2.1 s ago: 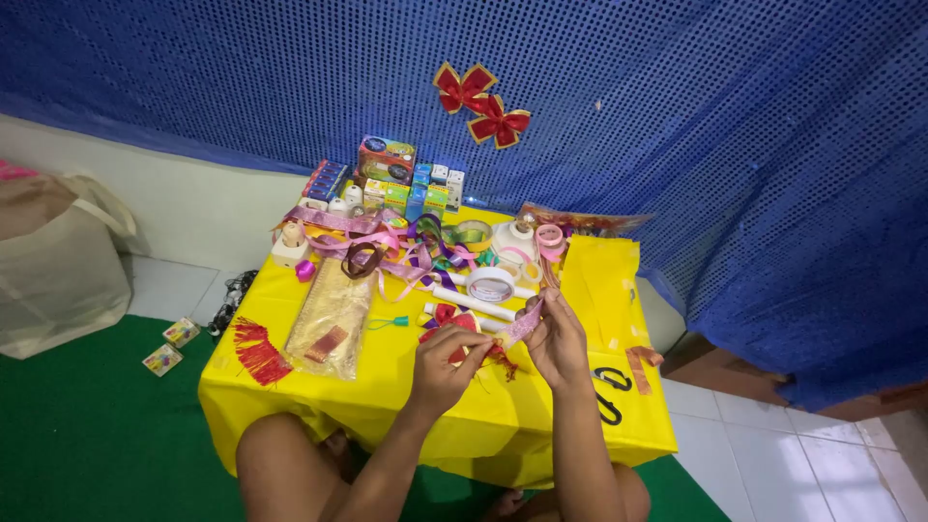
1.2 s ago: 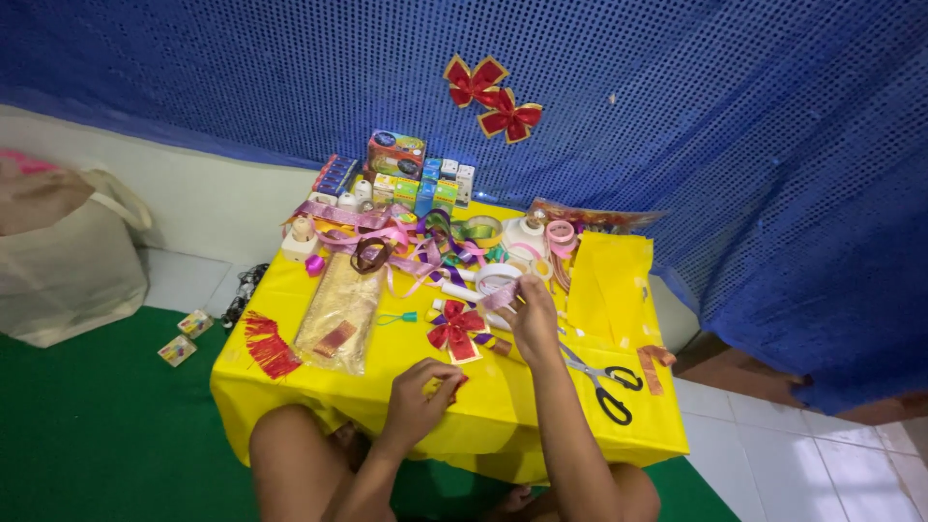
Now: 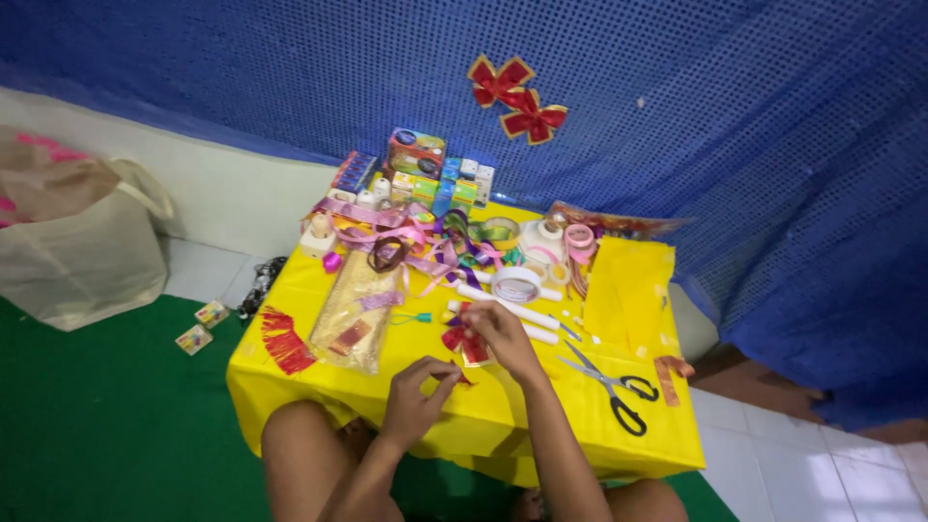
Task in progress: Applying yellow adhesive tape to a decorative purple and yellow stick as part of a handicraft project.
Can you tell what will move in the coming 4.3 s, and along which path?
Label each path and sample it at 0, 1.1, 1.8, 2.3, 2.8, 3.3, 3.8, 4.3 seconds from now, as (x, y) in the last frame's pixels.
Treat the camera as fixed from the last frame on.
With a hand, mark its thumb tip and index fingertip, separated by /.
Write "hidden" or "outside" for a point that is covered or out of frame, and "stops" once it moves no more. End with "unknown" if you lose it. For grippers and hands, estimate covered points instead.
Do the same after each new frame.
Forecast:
red fringe trim strip: (460, 377) (495, 359) (507, 356) (493, 356) (491, 356) (489, 354) (503, 359) (524, 383)
left hand: (458, 375)/(461, 374) (469, 340)/(467, 321) (479, 360)/(481, 359) (472, 344)/(475, 345) (465, 345)/(468, 345) (460, 340)/(465, 341) (477, 354)/(478, 341) (503, 380)/(501, 370)
right hand: (471, 314)/(464, 311) (504, 351)/(507, 348) (530, 338)/(526, 334) (527, 341)/(510, 336) (515, 351)/(512, 337) (516, 349)/(513, 337) (531, 350)/(526, 344) (551, 374)/(548, 368)

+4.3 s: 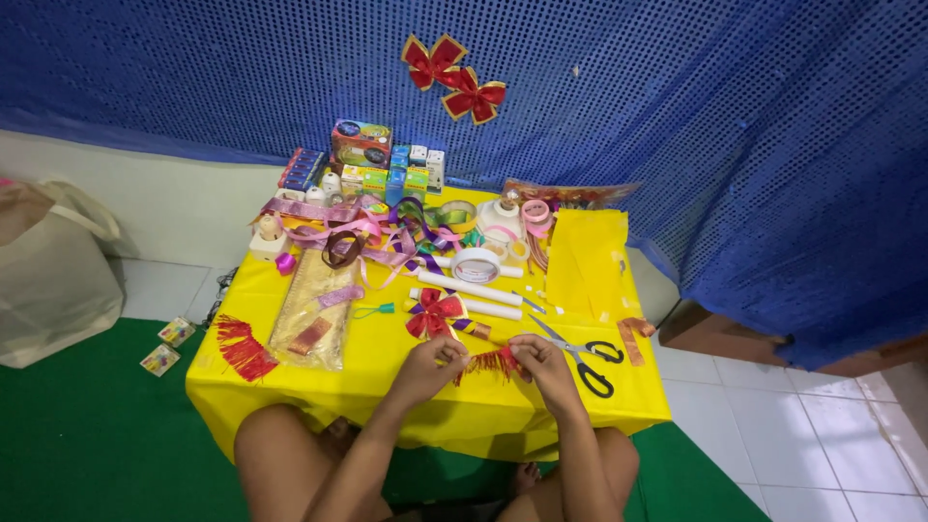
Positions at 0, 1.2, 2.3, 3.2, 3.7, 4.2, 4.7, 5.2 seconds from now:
red fringe trim strip: (489, 361) (462, 364) stops
left hand: (466, 361)/(465, 352) (440, 353)/(440, 342) (434, 358)/(437, 346) (429, 357)/(426, 347) (430, 358)/(429, 348) (431, 358)/(429, 350) (434, 351)/(433, 348) (433, 350)/(432, 348)
right hand: (515, 350)/(512, 344) (489, 355)/(486, 349) (491, 351)/(490, 346) (624, 506)/(576, 487) outside/(653, 519) outside/(643, 521) (509, 333)/(520, 349) (500, 336)/(502, 318)

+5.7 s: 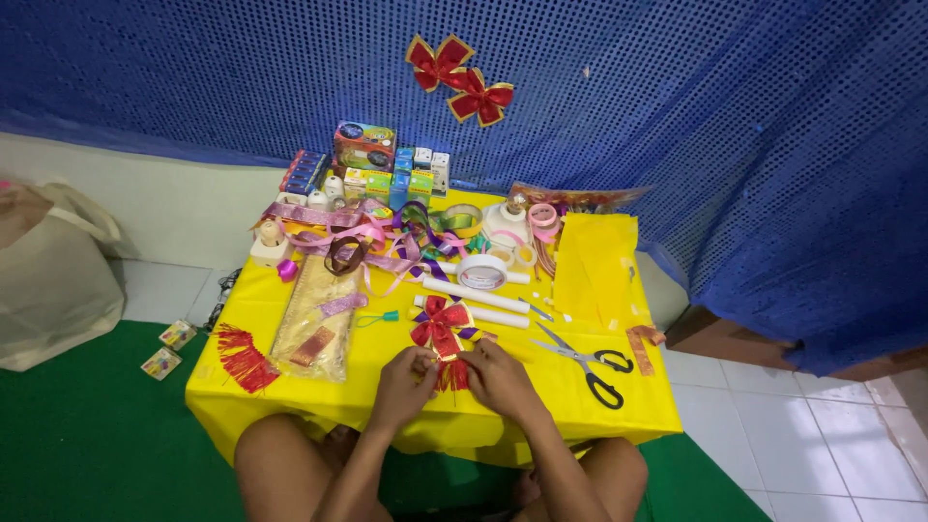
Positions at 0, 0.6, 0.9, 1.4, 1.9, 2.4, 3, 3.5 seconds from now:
red fringe trim strip: (454, 374) (459, 379) (500, 368) (509, 352) (503, 355) (507, 357) (514, 360) (516, 355)
left hand: (438, 365)/(438, 363) (439, 367)/(440, 366) (472, 375)/(474, 374) (495, 386)/(489, 363) (485, 381)/(490, 368) (491, 385)/(491, 376) stops
right hand: (471, 369)/(457, 354) (478, 375)/(482, 376) (516, 363)/(522, 347) (534, 318)/(532, 308) (496, 357)/(506, 335) (504, 352)/(509, 335) (510, 354)/(518, 333) (524, 342)/(532, 324)

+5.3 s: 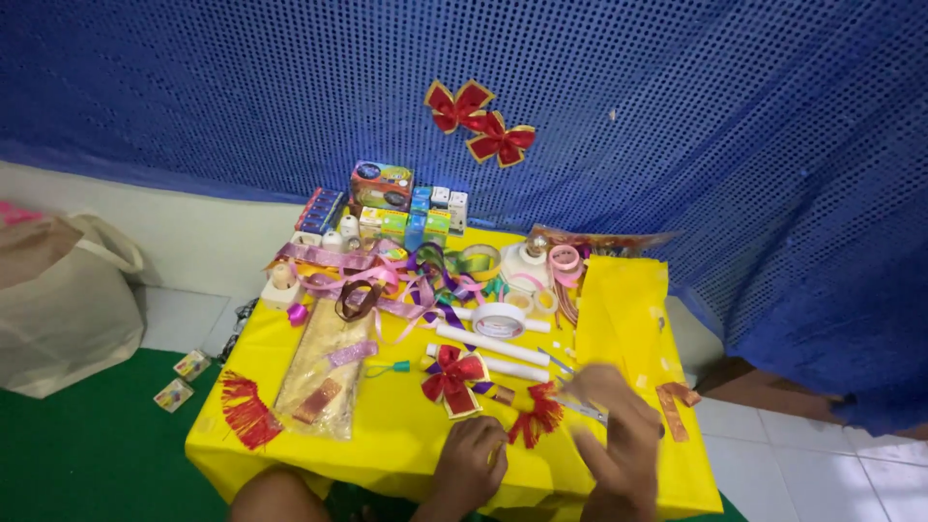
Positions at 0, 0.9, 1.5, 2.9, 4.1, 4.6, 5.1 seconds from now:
yellow adhesive tape roll: (480, 262) (480, 262) (480, 262) (479, 261) (520, 252) stops
left hand: (502, 448)/(503, 443) (484, 337)/(485, 330) (474, 292)/(475, 286) (465, 296)/(459, 281) (489, 266)/(481, 238) (512, 277)/(519, 253) (519, 276)/(508, 224)
right hand: (562, 428)/(563, 410) (549, 301)/(549, 295) (536, 310)/(536, 304) (495, 260)/(494, 244) (551, 256)/(549, 240) (537, 276)/(554, 233) (530, 289)/(541, 270)

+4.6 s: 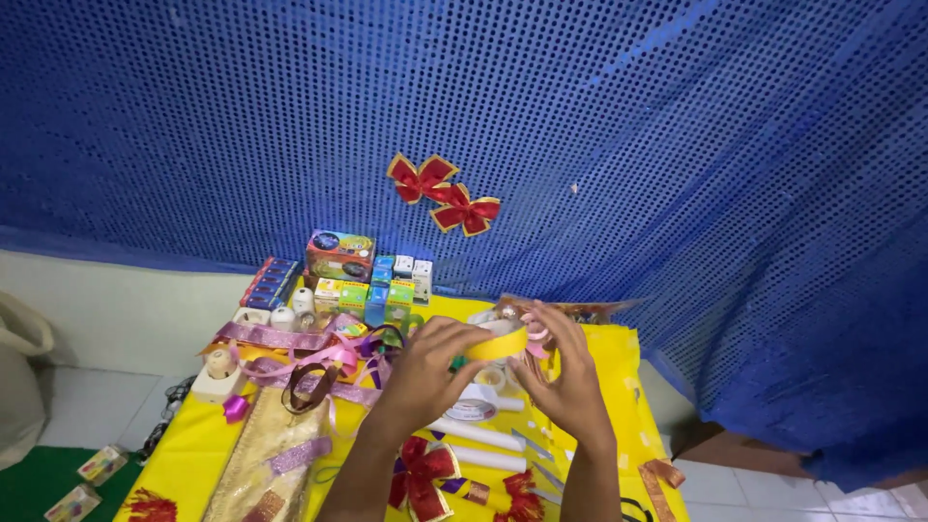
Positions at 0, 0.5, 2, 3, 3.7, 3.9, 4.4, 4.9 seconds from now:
yellow adhesive tape roll: (496, 341) (499, 336) (522, 325) (522, 324) (516, 330) (518, 334) stops
left hand: (485, 363)/(492, 336) (494, 366)/(479, 307) (489, 361)/(487, 352) (483, 356)/(487, 348) (475, 350)/(478, 340) (486, 364)/(486, 342) (479, 356)/(480, 350) (480, 353)/(479, 338)
right hand: (512, 361)/(528, 313) (506, 377)/(517, 355) (508, 372)/(505, 371) (507, 371)/(504, 370) (506, 377)/(502, 369) (512, 381)/(514, 370) (503, 383)/(501, 375) (523, 383)/(523, 360)

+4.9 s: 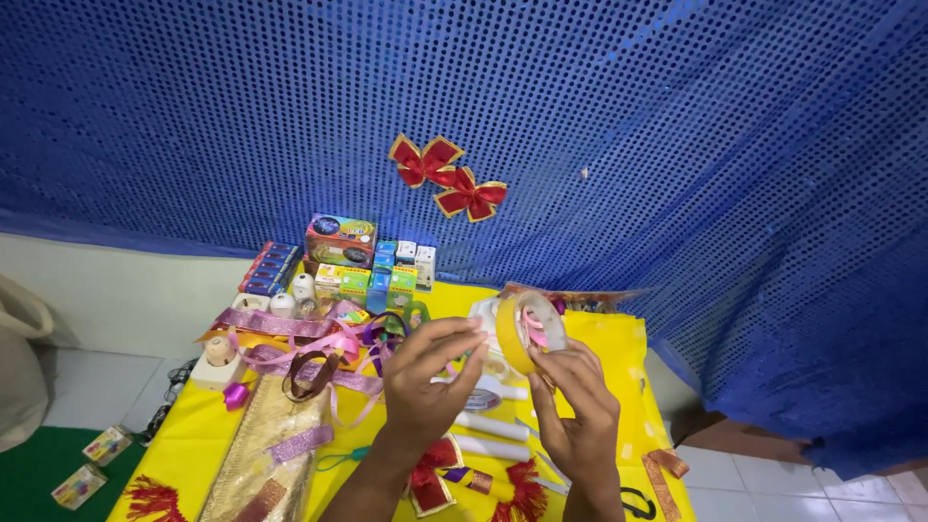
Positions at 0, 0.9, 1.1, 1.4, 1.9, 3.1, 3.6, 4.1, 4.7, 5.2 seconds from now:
yellow adhesive tape roll: (529, 334) (525, 348) (531, 352) (535, 351) (536, 351) (536, 376) (507, 348) (508, 343) (480, 320) (480, 321)
left hand: (486, 346)/(485, 332) (488, 354)/(489, 353) (491, 362)/(494, 357) (496, 364)/(500, 360) (494, 363)/(499, 359) (511, 407)/(517, 379) (482, 383)/(488, 360) (482, 376)/(489, 353) (466, 358)/(460, 336) (464, 362)/(462, 334)
right hand: (530, 378)/(530, 354) (527, 384)/(526, 361) (531, 381)/(532, 357) (522, 383)/(535, 357) (522, 382)/(537, 357) (567, 435)/(569, 418) (558, 449)/(556, 444) (551, 452)/(553, 450) (560, 432)/(557, 419) (549, 450)/(549, 444)

